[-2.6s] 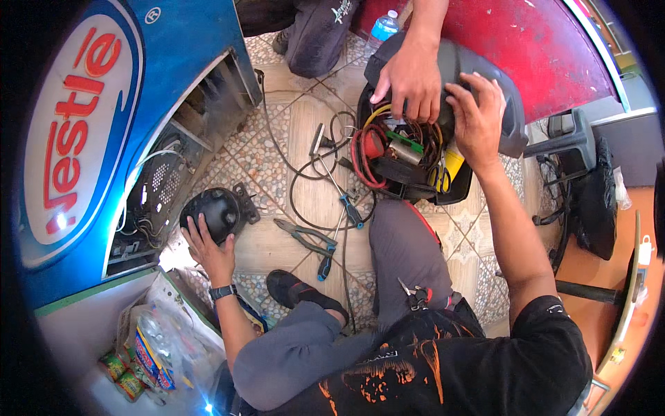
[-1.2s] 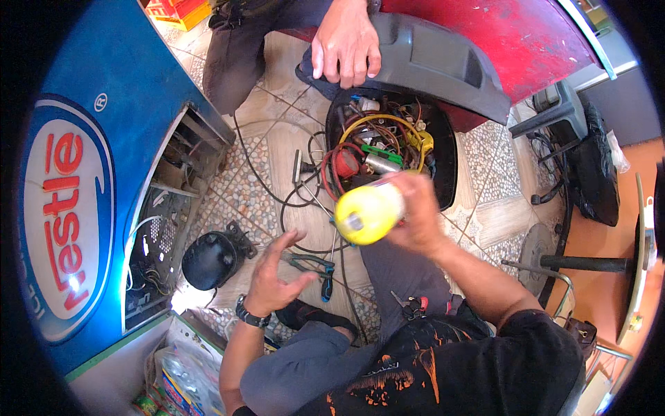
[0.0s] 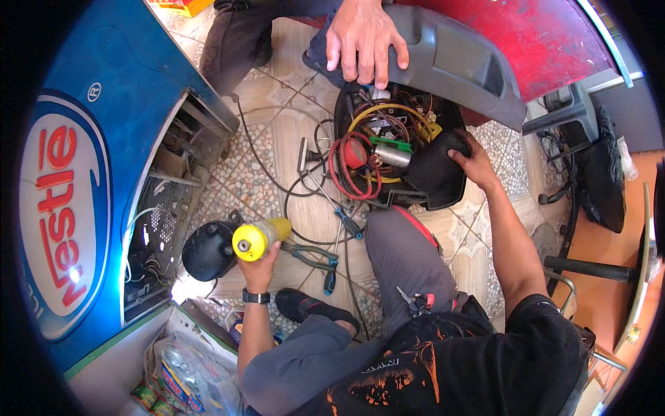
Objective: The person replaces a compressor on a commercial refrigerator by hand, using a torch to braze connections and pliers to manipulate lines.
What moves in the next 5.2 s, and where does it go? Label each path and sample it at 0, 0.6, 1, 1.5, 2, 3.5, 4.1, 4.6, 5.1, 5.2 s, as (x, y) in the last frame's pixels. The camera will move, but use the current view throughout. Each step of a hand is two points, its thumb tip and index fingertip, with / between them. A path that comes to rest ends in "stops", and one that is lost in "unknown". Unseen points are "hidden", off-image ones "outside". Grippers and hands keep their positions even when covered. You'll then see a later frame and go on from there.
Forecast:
yellow gas cylinder: (260, 237) (252, 221) (251, 219) (251, 219) (251, 219) (251, 219) (270, 205) (294, 244) (311, 261) (314, 261)
brass torch head with black igniter: hidden hidden hidden hidden (352, 108) (273, 234) (220, 197) (232, 206) (239, 223) (241, 224)
black tool pouch: (436, 163) (412, 182) (416, 186) stops
left hand: (277, 244)/(253, 227) (272, 228)/(253, 216) (272, 232)/(250, 219) (285, 262)/(271, 248) (298, 261)/(291, 249) (264, 270)/(274, 260) (212, 203)/(235, 201) (205, 205)/(245, 202) (230, 217)/(252, 217) (234, 219)/(255, 219)
right hand: (450, 152)/(456, 131) (411, 196)/(407, 169) (382, 152)/(382, 138) (351, 115)/(357, 113) (352, 134)/(362, 119) (260, 193)/(265, 192) (271, 234)/(269, 195) (305, 269)/(298, 227) (318, 280)/(311, 241) (321, 279)/(312, 240)

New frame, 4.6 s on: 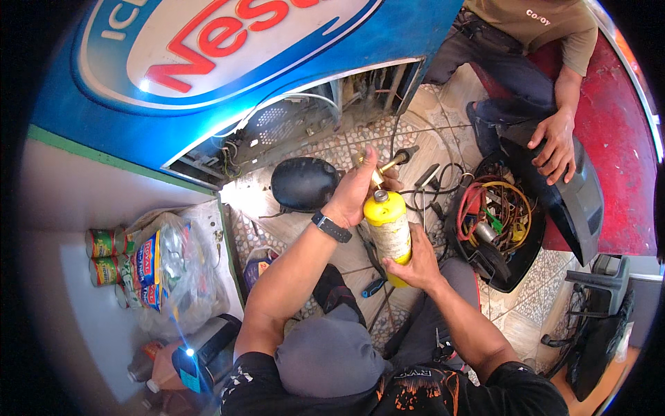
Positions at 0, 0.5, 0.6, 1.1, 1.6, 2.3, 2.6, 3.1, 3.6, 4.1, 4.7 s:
yellow gas cylinder: (391, 235) (396, 259) (398, 260) (396, 282) (375, 266) (354, 234) (349, 248) (340, 247) (344, 237) (354, 252) (379, 254)
brass torch head with black igniter: (384, 166) (376, 183) (374, 185) (368, 204) (358, 192) (348, 160) (341, 173) (333, 173) (332, 165) (341, 185) (348, 190)
metal-framed chair with cardboard seat: (536, 402) (536, 402) (536, 402) (536, 402) (536, 402) (536, 402) outside outside outside outside (513, 405)
left hand: (367, 145)/(393, 172) (379, 173)/(386, 189) (377, 177)/(385, 191) (355, 199)/(375, 217) (339, 185)/(356, 201) (323, 158)/(340, 169) (328, 172)/(338, 189) (313, 173)/(330, 186) (313, 168)/(331, 174) (324, 182)/(334, 197) (341, 189)/(360, 205)
right hand: (385, 261)/(403, 225) (393, 277)/(406, 242) (394, 278)/(407, 242) (424, 271)/(384, 284) (415, 281)/(386, 290) (454, 289)/(433, 282) (519, 392)/(526, 396) (511, 403)/(519, 404) (507, 402)/(517, 402) outside (519, 405)/(530, 400)

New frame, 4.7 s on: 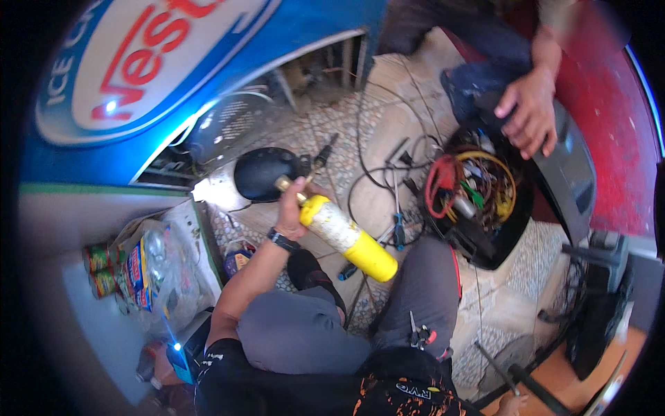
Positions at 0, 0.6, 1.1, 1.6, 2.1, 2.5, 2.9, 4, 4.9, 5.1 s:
yellow gas cylinder: (348, 238) (353, 225) (365, 229) (363, 232) (367, 233) (365, 236) (363, 238) (375, 242) (345, 211) (342, 198)
brass torch head with black igniter: (308, 177) (303, 162) (309, 166) (301, 173) (304, 175) (301, 179) (299, 179) (309, 185) (371, 174) (383, 169)
left hand: (299, 177)/(321, 191) (303, 158)/(317, 170) (307, 169)/(322, 179) (303, 175)/(316, 184) (308, 178)/(320, 184) (304, 181)/(318, 188) (303, 183)/(317, 187) (315, 193)/(331, 197) (392, 213)/(379, 201) (394, 210)/(387, 190)
right hand: (519, 386)/(530, 380) (374, 275)/(387, 234) (402, 268)/(403, 240) (408, 270)/(394, 251) (420, 271)/(393, 261) (412, 278)/(399, 253) (390, 296)/(409, 250) (430, 262)/(397, 269) (361, 232)/(373, 204) (365, 221)/(375, 200)

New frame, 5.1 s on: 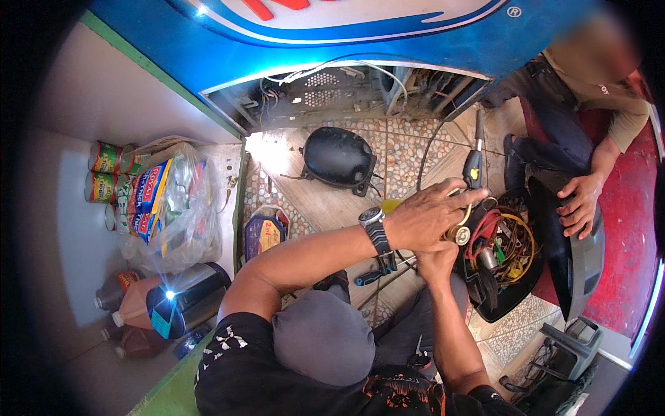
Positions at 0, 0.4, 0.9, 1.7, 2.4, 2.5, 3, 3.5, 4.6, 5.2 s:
yellow gas cylinder: (395, 208) (403, 178) (423, 167) (421, 161) stops
brass torch head with black igniter: (469, 202) (465, 178) (459, 149) (452, 137) stops
left hand: (453, 239)/(456, 220) (459, 212)/(463, 191) (353, 175)/(354, 159) (296, 179)/(295, 174) (292, 176)/(290, 176) (291, 176)/(290, 175) (300, 159)/(294, 140) (348, 172)/(325, 124) (351, 173)/(328, 125) (297, 126)/(283, 113)
right hand: (414, 238)/(429, 223) (430, 204)/(442, 192) (420, 178)/(446, 159) (418, 179)/(443, 161) (381, 240)/(383, 230) (384, 239)/(386, 228) (386, 253)/(390, 238) (370, 189)/(378, 176) (377, 179)/(374, 181) (378, 186)/(386, 177)

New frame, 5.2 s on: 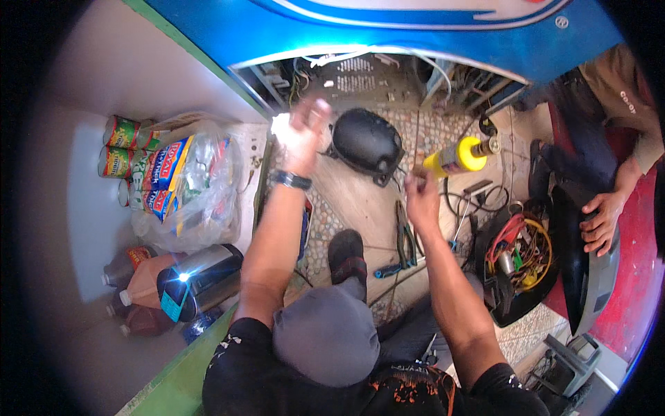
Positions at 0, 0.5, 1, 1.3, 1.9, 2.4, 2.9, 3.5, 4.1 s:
curved white refrigerant line: (410, 55) (394, 63) (383, 54) (381, 55) (385, 60) (390, 63) stops
left hand: (333, 108)/(317, 94) (330, 60)/(330, 62) (339, 57)/(334, 54) (336, 61)/(330, 58) (332, 60)/(332, 60) (334, 59)/(336, 59) (379, 163)/(373, 116) (382, 166)/(373, 117) (373, 160)/(367, 109)
right hand: (409, 178)/(417, 169) (427, 93)/(428, 89) (412, 71)/(413, 68) (413, 76)/(408, 77) (416, 88)/(411, 86) (423, 105)/(417, 104) (407, 171)/(408, 165) (418, 191)/(421, 197) (399, 250)/(411, 226)

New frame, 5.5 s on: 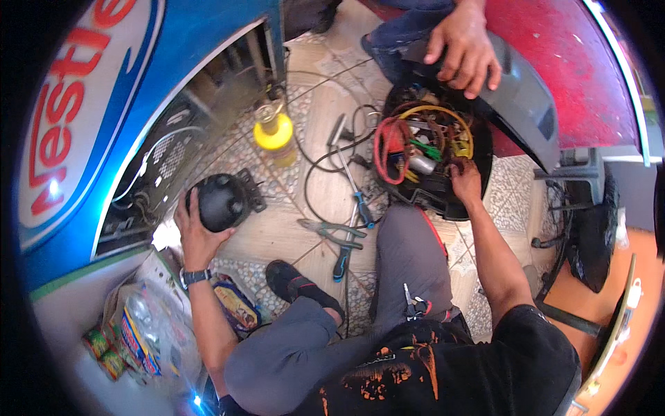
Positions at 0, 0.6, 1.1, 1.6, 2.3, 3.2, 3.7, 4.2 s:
black compressor: (224, 201) (211, 209) (213, 206) (213, 206) (213, 206) (213, 206) (222, 206) (222, 209)
blue and gold plastic tub lid: (235, 303) (235, 303) (235, 303) (230, 295) (220, 309) (231, 300) stops
small bent copper tube: hidden hidden hidden hidden (229, 294) (270, 179) (270, 182) (287, 202)
left hand: (225, 234)/(190, 190) (202, 224)/(182, 202) (230, 277)/(200, 271) (251, 297)/(211, 303) (236, 312)/(211, 310) (212, 244)/(187, 235) (213, 193)/(192, 185) (239, 238)/(202, 191)
right hand: (450, 165)/(452, 160) (368, 211)/(362, 202) (319, 263)/(309, 253) (341, 246)/(332, 234) (241, 305)/(238, 303) (279, 178)/(281, 180) (277, 183)/(280, 178) (291, 212)/(291, 206)

